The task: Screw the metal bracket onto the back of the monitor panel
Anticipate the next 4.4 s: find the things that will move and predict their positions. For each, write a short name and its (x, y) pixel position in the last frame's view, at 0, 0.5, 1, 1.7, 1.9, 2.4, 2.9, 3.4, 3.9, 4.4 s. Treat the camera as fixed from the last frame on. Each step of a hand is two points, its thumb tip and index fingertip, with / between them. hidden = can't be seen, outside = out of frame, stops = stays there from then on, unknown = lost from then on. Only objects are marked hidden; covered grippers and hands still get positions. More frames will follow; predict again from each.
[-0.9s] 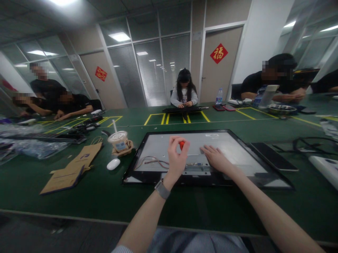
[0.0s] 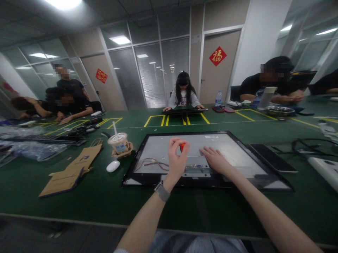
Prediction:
orange-handled screwdriver: (183, 151) (184, 151) (185, 151) (196, 157) stops
left hand: (186, 143)/(188, 145) (187, 143)/(189, 143) (188, 145)/(187, 137) (197, 150)/(192, 143) (197, 150)/(193, 143) (198, 150)/(200, 145) (194, 148)/(199, 143) (196, 148)/(198, 145) (194, 147)/(197, 144) (193, 147)/(197, 143)

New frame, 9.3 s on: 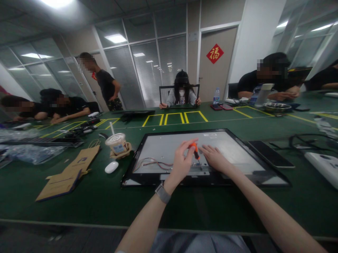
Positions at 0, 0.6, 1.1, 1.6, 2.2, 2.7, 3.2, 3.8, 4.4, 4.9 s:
right hand: (205, 154)/(199, 148) (205, 154)/(199, 148) (205, 154)/(199, 148) (206, 154)/(199, 148) (206, 154)/(199, 148) (204, 154)/(198, 148) (219, 150)/(220, 149) (206, 155)/(195, 153) (209, 171)/(198, 155) (207, 171)/(197, 155)

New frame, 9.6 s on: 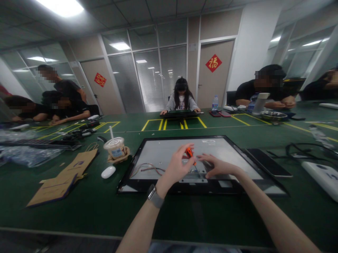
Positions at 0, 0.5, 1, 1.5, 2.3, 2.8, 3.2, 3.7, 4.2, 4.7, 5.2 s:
orange-handled screwdriver: (193, 161) (194, 161) (194, 161) (194, 162) (195, 162) (181, 156) (181, 157) stops
left hand: (193, 157)/(195, 146) (192, 157)/(195, 145) (192, 157)/(195, 146) (194, 157)/(196, 146) (196, 157)/(195, 146) (185, 149)/(182, 141) (187, 151)/(183, 145) (189, 153)/(185, 147) (189, 150)/(188, 149) (185, 148)/(187, 147) (185, 149)/(187, 147)

